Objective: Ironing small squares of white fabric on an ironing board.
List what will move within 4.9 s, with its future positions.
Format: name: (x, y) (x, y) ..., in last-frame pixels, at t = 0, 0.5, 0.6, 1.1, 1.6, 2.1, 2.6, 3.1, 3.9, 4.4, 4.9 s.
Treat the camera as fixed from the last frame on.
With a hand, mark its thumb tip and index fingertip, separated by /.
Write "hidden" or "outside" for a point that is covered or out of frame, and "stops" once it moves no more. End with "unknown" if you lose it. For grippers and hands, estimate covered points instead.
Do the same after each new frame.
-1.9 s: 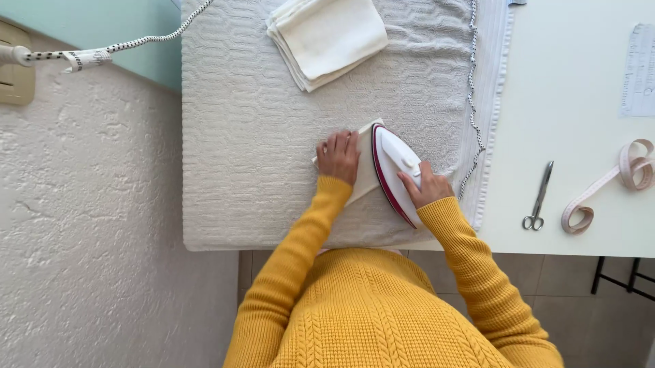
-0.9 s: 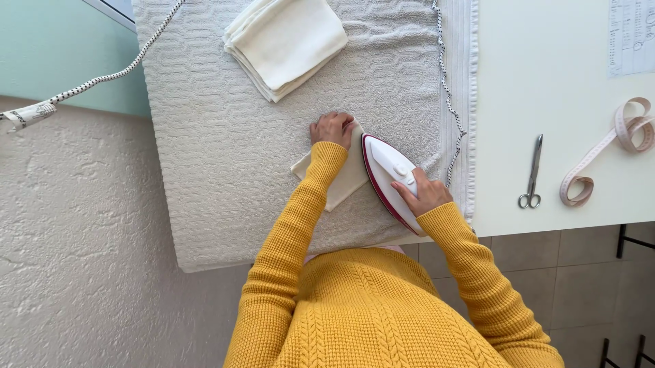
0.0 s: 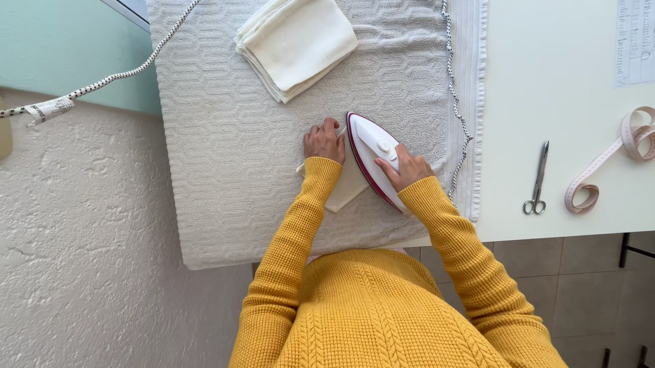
white and magenta iron: (377, 158) (368, 153) (367, 152) (359, 152) (350, 152) (341, 154) (333, 159) (331, 167) (327, 173) (329, 179) (327, 173)
left hand: (341, 137)/(335, 126) (332, 142)/(325, 138) (336, 140)/(326, 145) (329, 144)/(320, 148) (313, 157)/(303, 158) (309, 159)/(302, 161) (305, 161)/(298, 159) (293, 168)/(293, 161) (290, 173)/(281, 155) stops
right hand: (377, 160)/(396, 155) (369, 155)/(389, 149) (367, 154)/(386, 149) (358, 153)/(379, 146) (350, 153)/(371, 145) (340, 155)/(362, 149) (332, 163)/(354, 152) (329, 172)/(352, 164) (325, 176)/(347, 167) (328, 182)/(349, 171) (326, 175)/(347, 168)

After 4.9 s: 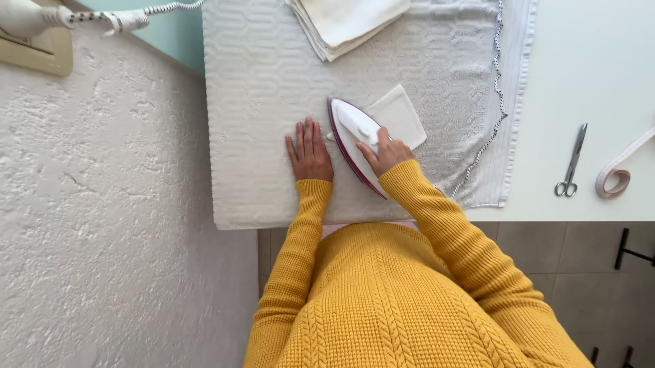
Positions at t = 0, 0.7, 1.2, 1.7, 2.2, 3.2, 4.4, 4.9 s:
white and magenta iron: (359, 144) (389, 130) (395, 127) (397, 115) (404, 120) (404, 107) (356, 127) (345, 127)
left hand: (320, 143)/(314, 124) (366, 150)/(349, 122) (369, 139)/(355, 112) (371, 140)/(361, 112) (373, 140)/(362, 111) (373, 141)/(360, 113) (330, 153)/(309, 130) (329, 155)/(307, 133)
right hand: (359, 146)/(381, 142) (390, 128)/(411, 127) (396, 126)/(417, 123) (398, 112)/(420, 115) (406, 113)/(426, 114) (406, 101)/(426, 101) (355, 127)/(376, 122) (342, 127)/(366, 121)

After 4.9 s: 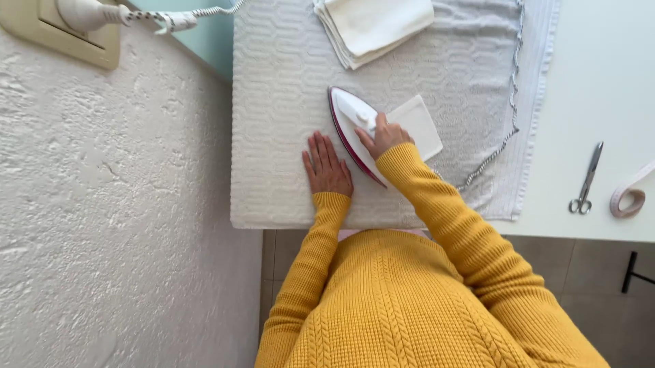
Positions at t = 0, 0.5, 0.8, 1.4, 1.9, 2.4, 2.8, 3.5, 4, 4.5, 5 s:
white and magenta iron: (359, 133) (358, 131) (358, 132) (358, 132) (358, 133) (358, 133) (358, 132) (359, 131) (361, 132) (396, 125) (401, 118)
left hand: (343, 159)/(323, 136) (343, 160)/(322, 137) (343, 160)/(322, 137) (343, 160)/(323, 137) (344, 160)/(323, 137) (344, 159)/(323, 137) (343, 160)/(323, 137) (344, 160)/(323, 136) (344, 159)/(324, 136) (375, 148)/(362, 122) (381, 148)/(368, 121)
right hand: (357, 132)/(380, 128) (356, 131)/(377, 129) (357, 131)/(378, 129) (357, 132)/(378, 130) (357, 131)/(379, 130) (357, 131)/(379, 129) (357, 131)/(379, 129) (358, 132)/(379, 128) (359, 131)/(382, 129) (397, 120)/(419, 116) (403, 115)/(425, 113)

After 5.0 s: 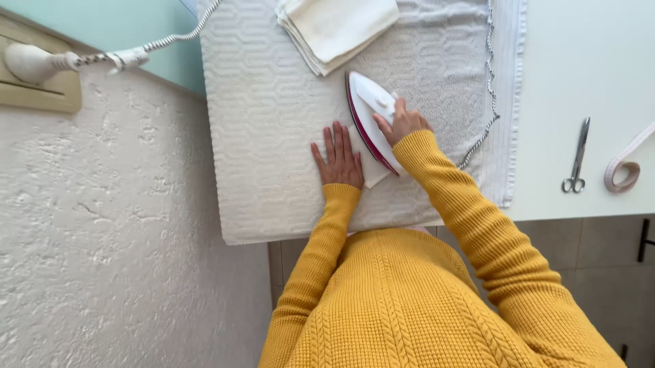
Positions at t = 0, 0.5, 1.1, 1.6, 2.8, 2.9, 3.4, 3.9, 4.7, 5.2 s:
white and magenta iron: (375, 120) (384, 114) (396, 115) (402, 118) (369, 157) (366, 154) (418, 144) (474, 123) (469, 131) (431, 136)
left hand: (359, 152)/(342, 126) (358, 153)/(341, 128) (358, 152)/(341, 127) (357, 153)/(339, 127) (333, 163)/(312, 142) (338, 163)/(316, 142) (360, 142)/(348, 122) (364, 145)/(359, 135) (366, 178)/(363, 162) (339, 159)/(326, 137)
right hand: (376, 116)/(398, 111) (383, 108)/(405, 105) (397, 108)/(418, 104) (404, 112)/(426, 111) (367, 157)/(389, 151) (365, 154)/(387, 150) (421, 139)/(440, 140) (411, 118)/(389, 98) (472, 133)/(483, 111) (434, 129)/(443, 132)

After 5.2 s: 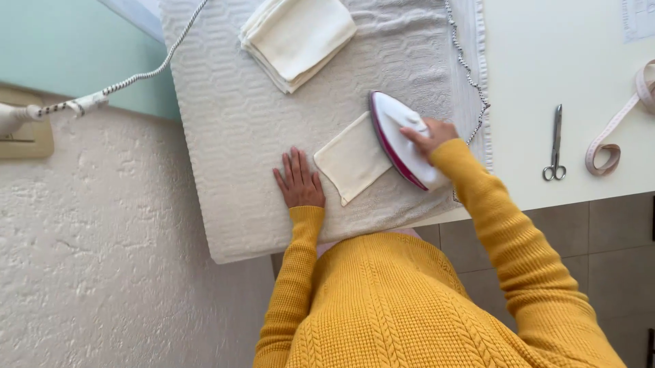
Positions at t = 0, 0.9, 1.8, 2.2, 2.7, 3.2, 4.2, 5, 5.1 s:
white and magenta iron: (403, 138) (346, 160) (345, 165) (343, 166) (348, 167) (346, 165) (342, 158) (351, 150) (352, 148)
right hand: (402, 131)/(414, 132) (341, 162)/(361, 151) (338, 166)/(359, 156) (336, 163)/(356, 153) (343, 169)/(364, 161) (341, 167)/(364, 160) (338, 158)/(360, 150) (346, 146)/(367, 139) (348, 147)/(370, 142)

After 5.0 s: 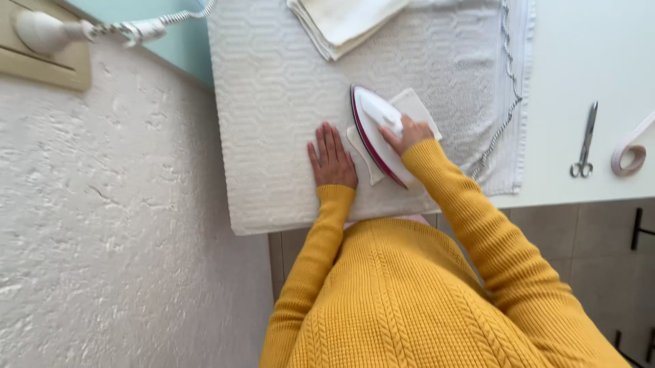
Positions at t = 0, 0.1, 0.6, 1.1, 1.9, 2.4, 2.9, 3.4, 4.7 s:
white and magenta iron: (381, 133) (383, 131) (386, 130) (392, 128) (396, 128) (399, 125) (401, 121) (406, 116) (420, 122)
left hand: (349, 153)/(331, 128) (350, 152)/(332, 127) (366, 151)/(352, 125) (363, 150)/(349, 123) (367, 145)/(353, 115) (372, 136)/(355, 112) (375, 138)/(364, 110) stops
right hand: (379, 128)/(401, 123) (382, 129)/(403, 127) (386, 127)/(408, 124) (391, 119)/(412, 115) (393, 121)/(416, 116) (396, 119)/(419, 113) (401, 115)/(423, 111) (406, 111)/(427, 112) (421, 115)/(442, 118)

